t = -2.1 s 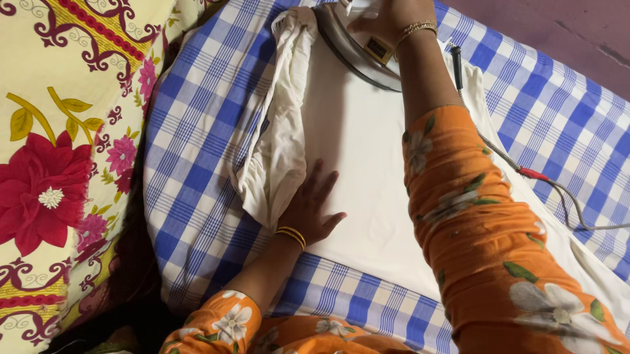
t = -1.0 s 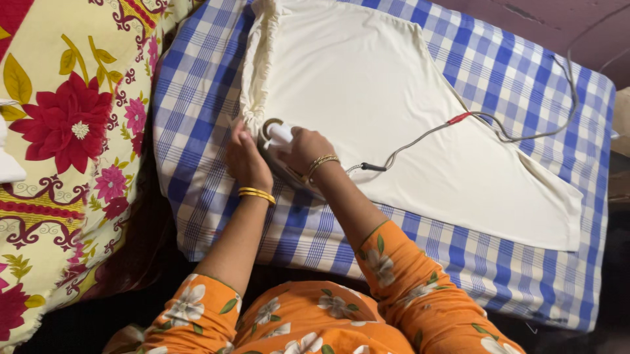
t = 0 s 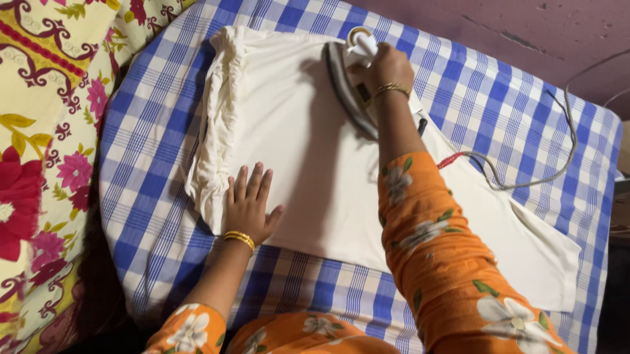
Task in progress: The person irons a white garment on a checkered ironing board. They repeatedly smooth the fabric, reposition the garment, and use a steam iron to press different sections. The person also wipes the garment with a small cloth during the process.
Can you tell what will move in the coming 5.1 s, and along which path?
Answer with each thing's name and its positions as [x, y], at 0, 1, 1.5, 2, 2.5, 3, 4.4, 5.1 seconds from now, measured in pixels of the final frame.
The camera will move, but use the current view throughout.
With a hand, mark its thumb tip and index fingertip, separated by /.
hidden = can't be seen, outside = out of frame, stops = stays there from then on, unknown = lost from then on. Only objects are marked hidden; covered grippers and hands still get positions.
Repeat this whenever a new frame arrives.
steam iron: [362, 87] [327, 279] [434, 248] [505, 133] [524, 82] [538, 135] [562, 135] [562, 135]
white drawstring pants: [340, 167] [360, 183] [369, 172] [363, 157] [357, 151] [364, 158] [363, 158] [359, 185]
left hand: [282, 205]/[268, 171] [265, 209]/[278, 200] [350, 220]/[349, 210] [421, 209]/[412, 177] [424, 208]/[418, 174] [435, 220]/[427, 186] [440, 236]/[432, 203] [459, 297]/[447, 284]
right hand: [349, 72]/[373, 59] [309, 276]/[323, 247] [412, 236]/[433, 219] [484, 118]/[511, 104] [522, 64]/[534, 73] [508, 151]/[534, 148] [552, 196]/[556, 187] [504, 272]/[505, 256]

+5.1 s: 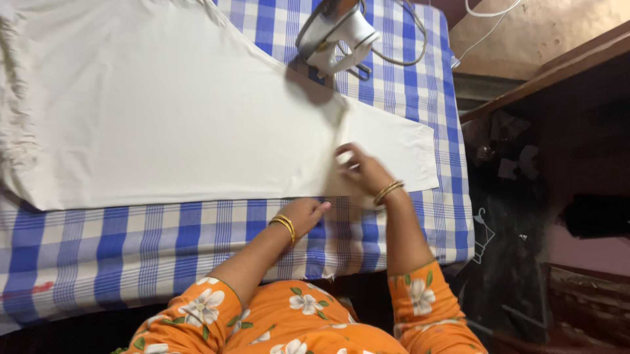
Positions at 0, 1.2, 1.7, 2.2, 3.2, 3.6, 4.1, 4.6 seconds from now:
white drawstring pants: [187, 118] [203, 110] [207, 106] [224, 114] [194, 103] [173, 101] [164, 88] outside
left hand: [325, 207]/[321, 202] [232, 44]/[222, 22] [289, 175]/[293, 158] [323, 190]/[330, 170] [172, 174]/[170, 166] [113, 144]/[109, 137] outside outside
right hand: [345, 168]/[344, 154] [356, 128]/[362, 110] [366, 132]/[375, 129] [405, 148]/[401, 131] [380, 81]/[375, 65] [380, 68]/[375, 59] [455, 10]/outside outside

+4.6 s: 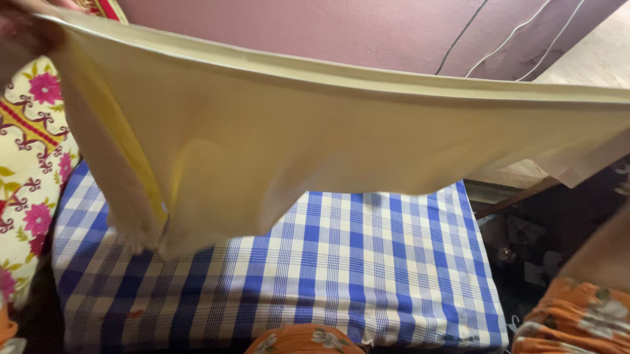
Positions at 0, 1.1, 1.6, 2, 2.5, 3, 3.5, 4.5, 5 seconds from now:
steam iron: [385, 142] [385, 142] [385, 142] [385, 142] [385, 142] [385, 142] [385, 142] [317, 220] [287, 149]
white drawstring pants: [285, 133] [248, 161] [258, 173] [271, 181] [274, 183] [285, 180] [281, 176] [251, 181] [242, 183]
left hand: [90, 45]/[91, 42] [152, 217]/[162, 217] [310, 245]/[310, 238] [309, 243]/[318, 237] [311, 247]/[326, 239] [305, 239]/[316, 234] [298, 244]/[312, 234] [217, 240]/[222, 237] [207, 249]/[211, 245]
right hand: [566, 128]/[572, 127] [444, 212]/[439, 208] [415, 249]/[427, 245] [414, 259]/[421, 234] [422, 264]/[433, 239] [373, 236]/[382, 221] [424, 218]/[447, 216] [307, 234]/[322, 221] [276, 146]/[292, 138]

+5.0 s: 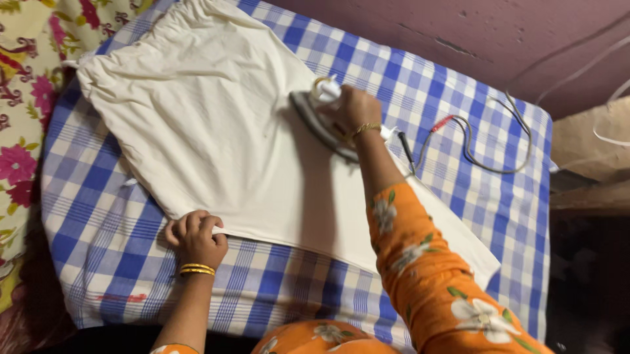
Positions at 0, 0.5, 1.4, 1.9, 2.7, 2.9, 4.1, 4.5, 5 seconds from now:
steam iron: [333, 123] [325, 139] [259, 118] [265, 31] [183, 187] [194, 202] [283, 76] [195, 142] [267, 192]
white drawstring pants: [266, 152] [257, 156] [267, 165] [258, 144] [267, 154] [271, 157] [263, 149] [287, 140] [289, 138]
left hand: [214, 232]/[219, 227] [214, 231]/[218, 219] [187, 211]/[189, 203] [187, 218]/[188, 205] [137, 196]/[140, 184] [138, 171]/[146, 162] [256, 196]/[238, 163] [174, 185]/[159, 170] [227, 171]/[220, 152]
right hand: [317, 113]/[341, 103] [315, 124]/[337, 120] [257, 122]/[277, 101] [253, 20]/outside [178, 176]/[195, 161] [191, 201]/[208, 184] [275, 65]/[295, 52] [190, 134]/[204, 126] [255, 186]/[273, 175]

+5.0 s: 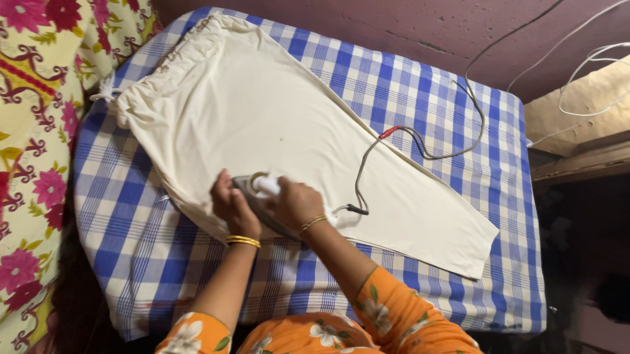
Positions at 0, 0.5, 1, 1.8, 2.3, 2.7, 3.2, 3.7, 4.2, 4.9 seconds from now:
steam iron: [278, 206] [369, 115] [371, 146] [386, 212] [417, 163] [417, 169] [423, 252] [463, 195] [469, 183] [478, 236]
white drawstring pants: [290, 152] [290, 138] [290, 141] [287, 139] [295, 140] [302, 147] [313, 158] [334, 147] [335, 148] [355, 167]
left hand: [236, 191]/[225, 172] [319, 206]/[315, 182] [316, 207]/[311, 193] [332, 214]/[326, 190] [344, 222]/[335, 189] [339, 221]/[332, 192] [345, 210]/[345, 197] [387, 213]/[379, 187] [387, 211]/[384, 187] [408, 224]/[413, 205]
right hand: [264, 202]/[279, 189] [358, 107]/[378, 98] [364, 151]/[373, 127] [380, 207]/[397, 199] [402, 153]/[423, 146] [404, 168]/[414, 148] [412, 260]/[416, 239] [446, 191]/[461, 184] [454, 183]/[460, 168] [465, 240]/[478, 230]

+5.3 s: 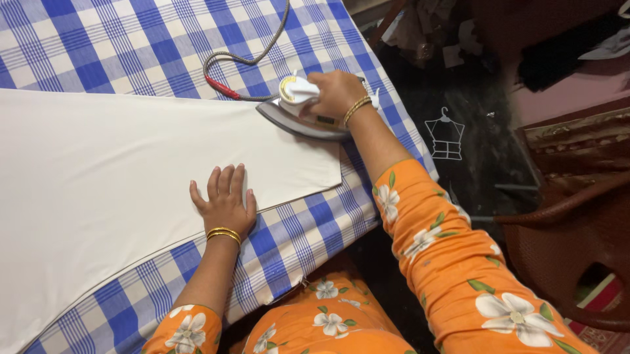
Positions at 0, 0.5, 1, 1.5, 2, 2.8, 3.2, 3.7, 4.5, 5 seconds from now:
steam iron: [310, 111] [301, 139] [286, 170] [222, 60] [220, 19] [261, 47] stops
white drawstring pants: [118, 182] [114, 180] [95, 181] [66, 193] [67, 189] [91, 196] [86, 199] outside stops
left hand: [249, 194]/[239, 167] [242, 193]/[235, 163] [230, 194]/[211, 168] [268, 202]/[238, 169] [258, 201]/[226, 167] [202, 183]/[181, 156] [206, 184]/[180, 157] [78, 255]/[42, 239] unknown
right hand: [303, 117]/[311, 89] [303, 146]/[297, 125] [282, 183]/[290, 158] [200, 56]/[213, 30] [220, 22]/[241, 8] [205, 173]/[209, 136] [339, 137]/[368, 121] [62, 239]/[43, 226] outside unknown

